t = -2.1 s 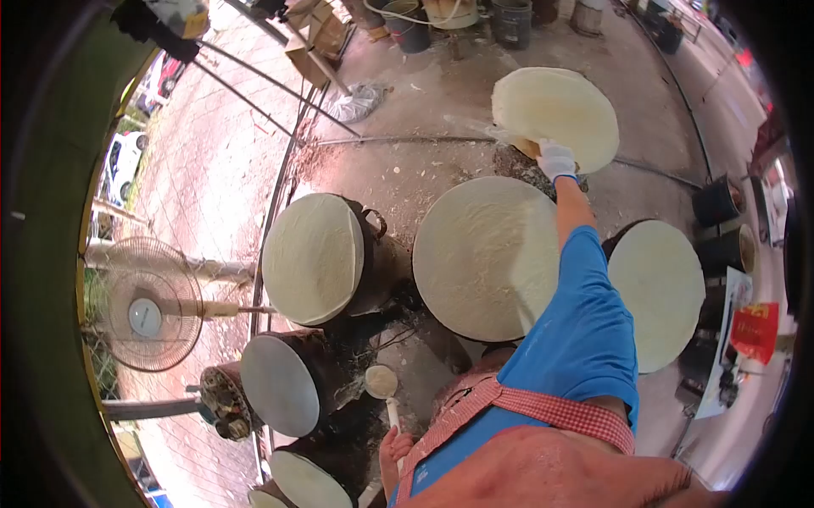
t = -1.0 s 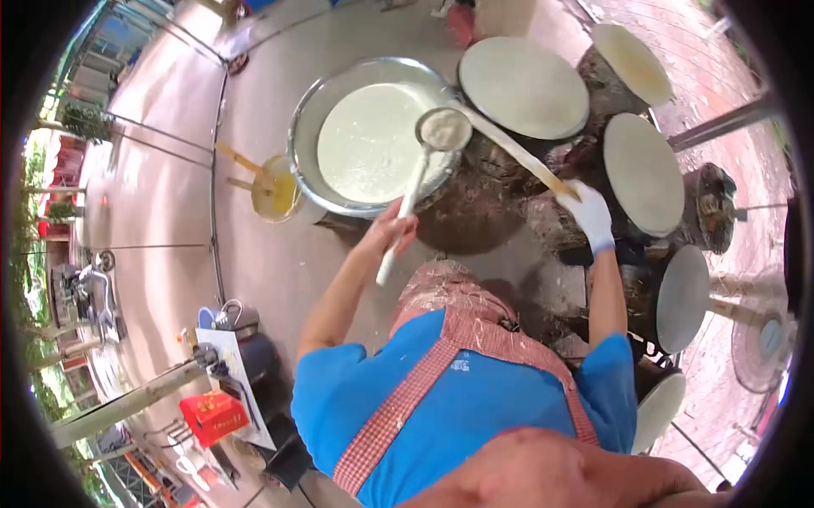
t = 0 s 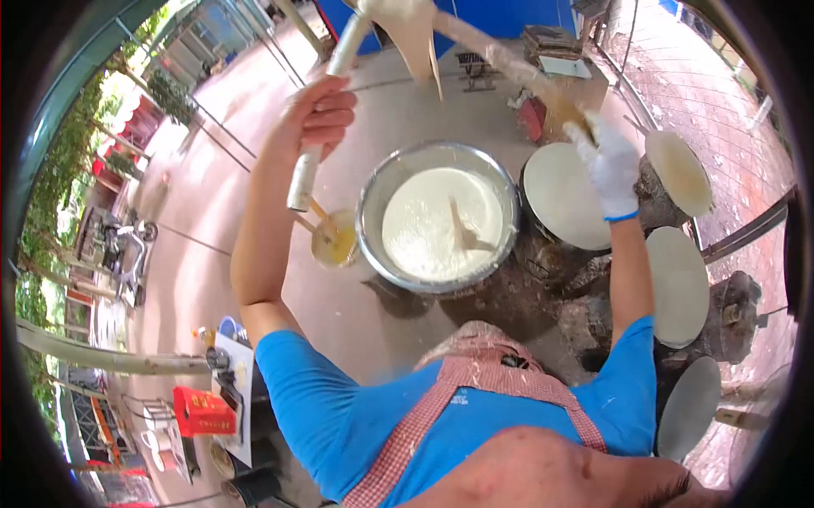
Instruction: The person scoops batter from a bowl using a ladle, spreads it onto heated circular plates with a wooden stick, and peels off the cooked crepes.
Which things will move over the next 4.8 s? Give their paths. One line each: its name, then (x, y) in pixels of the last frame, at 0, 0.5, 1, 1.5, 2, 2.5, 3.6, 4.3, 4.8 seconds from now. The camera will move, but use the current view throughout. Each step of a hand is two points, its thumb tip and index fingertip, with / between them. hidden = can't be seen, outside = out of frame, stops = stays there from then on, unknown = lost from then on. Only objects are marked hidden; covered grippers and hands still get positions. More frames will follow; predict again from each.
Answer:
metal ladle with white handle: (343, 57) (445, 191) (623, 366) (706, 414) (744, 381) (674, 352) (660, 377) (645, 381) (634, 379)
flat wooden spreading stick: (509, 66) (528, 241) (603, 416) (690, 456) (683, 454) (697, 417) (699, 420) (700, 409) (687, 418)
left hand: (341, 80)/(329, 88) (435, 199)/(435, 198) (618, 361)/(622, 371) (696, 422)/(700, 414) (733, 388)/(749, 375) (658, 362)/(671, 348) (649, 389)/(648, 386) (635, 393)/(632, 388) (620, 392)/(621, 393)
right hand: (571, 130)/(583, 112) (559, 288)/(563, 289) (581, 465)/(582, 464) (654, 483)/(657, 484) (661, 468)/(658, 469) (676, 429)/(676, 430) (677, 456)/(676, 450) (684, 448)/(680, 445) (677, 462)/(674, 457)

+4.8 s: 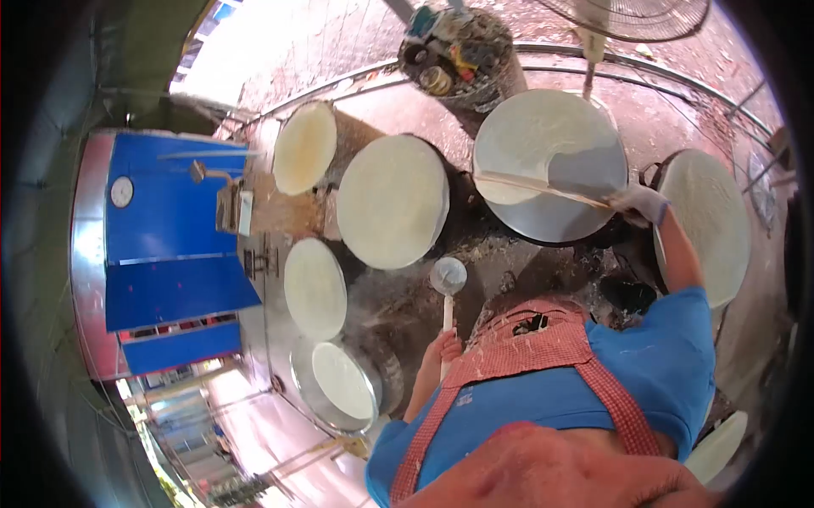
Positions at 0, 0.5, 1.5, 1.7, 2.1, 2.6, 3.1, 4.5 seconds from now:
metal ladle with white handle: (448, 309) (433, 322) (371, 347) (385, 340) (411, 332) (442, 322) (441, 306) (507, 237)
flat wooden spreading stick: (547, 190) (584, 220) (537, 257) (543, 235) (553, 230) (586, 245) (550, 199) (561, 253)
left hand: (450, 335)/(456, 331) (431, 347)/(439, 340) (369, 378)/(381, 355) (381, 373)/(393, 353) (405, 362)/(414, 346) (439, 346)/(446, 333) (430, 331)/(439, 319) (509, 248)/(506, 254)
right hand: (615, 207)/(609, 206) (653, 247)/(652, 247) (543, 303)/(550, 301) (542, 275)/(548, 267) (551, 275)/(559, 271) (587, 297)/(593, 287) (575, 259)/(578, 245) (566, 303)/(574, 300)

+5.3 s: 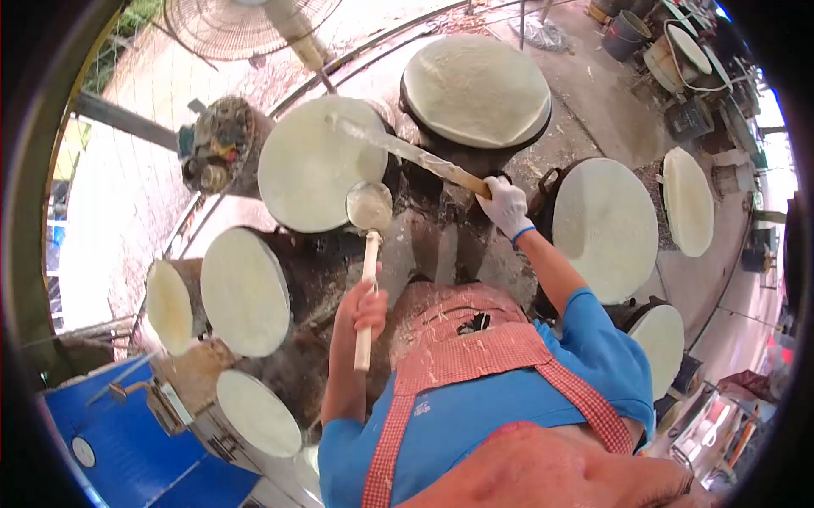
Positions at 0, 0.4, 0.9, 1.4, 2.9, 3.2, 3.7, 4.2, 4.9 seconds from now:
metal ladle with white handle: (370, 258) (371, 224) (407, 206) (504, 229) (555, 372) (517, 373) (494, 339) (513, 313) (536, 309)
flat wooden spreading stick: (413, 154) (407, 112) (630, 195) (723, 266) (609, 393) (602, 369) (723, 323) (715, 279) (701, 234)
thin round crepe: (477, 91) (474, 86) (607, 39) (689, 206) (683, 191) (683, 191) (683, 191) (683, 191) hidden
thin round crepe: (658, 349) (658, 349) (658, 349) (658, 349) (658, 349) (652, 370) (700, 355) (726, 249) (690, 207)
left hand: (363, 280)/(380, 267) (365, 243)/(372, 238) (397, 225)/(393, 229) (486, 246)/(505, 245) (522, 385)/(535, 394) (497, 380)/(510, 385) (474, 351)/(489, 354) (496, 333)/(494, 346) (523, 331)/(534, 326)
right hand: (480, 194)/(486, 187) (478, 119)/(481, 115) (664, 66)/(659, 67) (698, 251)/(694, 250) (584, 433)/(592, 432) (614, 408)/(619, 405) (718, 390)/(721, 385) (761, 283)/(757, 287) (674, 236)/(673, 231)

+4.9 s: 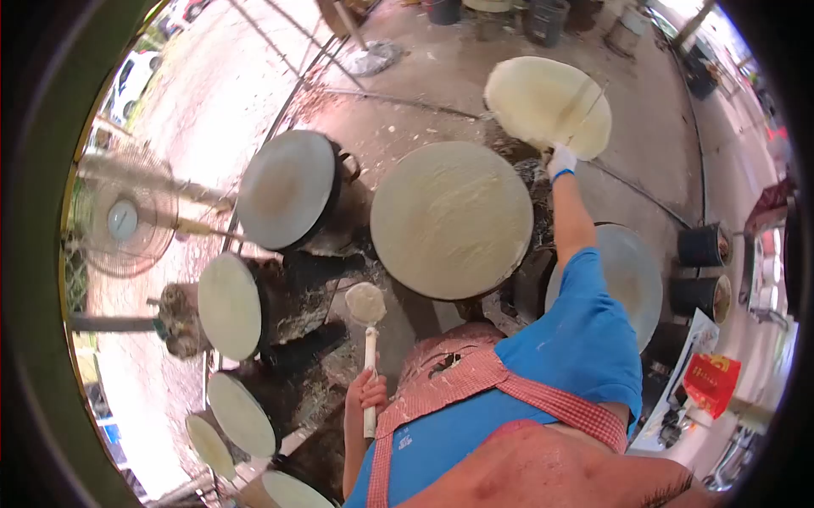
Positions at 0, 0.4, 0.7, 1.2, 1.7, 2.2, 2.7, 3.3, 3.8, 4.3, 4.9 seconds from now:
metal ladle with white handle: (370, 345) (332, 392) (337, 470) outside outside outside outside (303, 441) (238, 201) (238, 175) (238, 273)
flat wooden spreading stick: (581, 121) (453, 127) (268, 311) outside outside outside outside (337, 396) (292, 196) (294, 172) (261, 191)
left hand: (366, 369)/(374, 360) (342, 404)/(343, 404) (346, 471)/(351, 471) outside outside outside outside (305, 448)/(306, 441) (256, 222)/(249, 211) (247, 196)/(235, 181) (246, 295)/(237, 276)
right hand: (553, 150)/(548, 146) (478, 181)/(487, 181) (309, 312)/(311, 308) (334, 507)/(327, 502) (381, 507)/(372, 500) outside outside (379, 380)/(378, 370) (336, 222)/(340, 208) (323, 201)/(328, 191) (289, 211)/(296, 206)

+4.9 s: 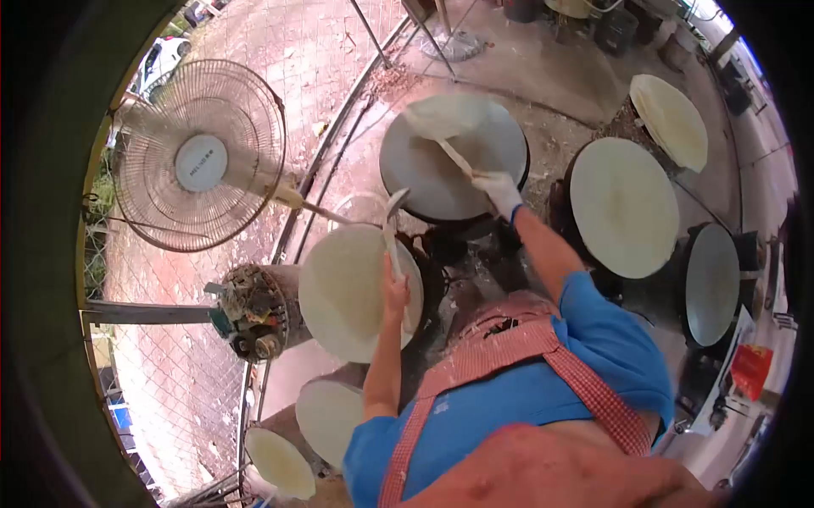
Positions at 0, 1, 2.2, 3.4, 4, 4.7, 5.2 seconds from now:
metal ladle with white handle: (393, 250) (403, 288) (419, 326) (396, 385) (414, 363) (422, 336) (407, 348)
flat wooden spreading stick: (448, 149) (449, 129) (437, 138) (463, 241) (521, 179) (510, 140) (521, 150)
left hand: (406, 279)/(389, 255) (423, 312)/(414, 306) (443, 344)/(432, 333) (408, 417)/(408, 391) (424, 392)/(425, 371) (432, 365)/(429, 347) (418, 373)/(418, 358)
right hand: (495, 178)/(493, 174) (505, 140)/(501, 144) (497, 134)/(489, 139) (499, 262)/(502, 254) (535, 216)/(534, 209) (530, 186)/(530, 180) (531, 197)/(525, 192)

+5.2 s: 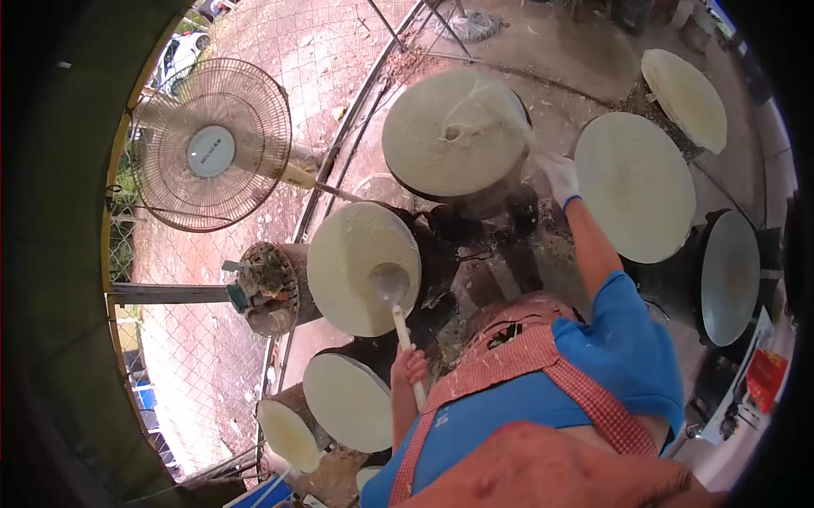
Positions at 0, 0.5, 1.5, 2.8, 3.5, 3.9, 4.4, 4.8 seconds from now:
metal ladle with white handle: (399, 323) (398, 311) (418, 244) (608, 221) (587, 256) (523, 364) outside (543, 506)
flat wooden spreading stick: (515, 124) (513, 109) (469, 194) (657, 233) (643, 250) (582, 265) (487, 469) outside
left hand: (408, 348)/(410, 334) (402, 333)/(405, 316) (429, 254)/(442, 253) (622, 231)/(612, 231) (580, 276)/(581, 285) (526, 379)/(533, 367) outside (551, 504)/(546, 501)
right hand: (527, 173)/(521, 167) (534, 145)/(537, 140) (535, 237)/(536, 229) (665, 287)/(667, 281) (656, 299)/(658, 288) (636, 298)/(632, 300) (531, 438)/(523, 428) outside/(517, 505)

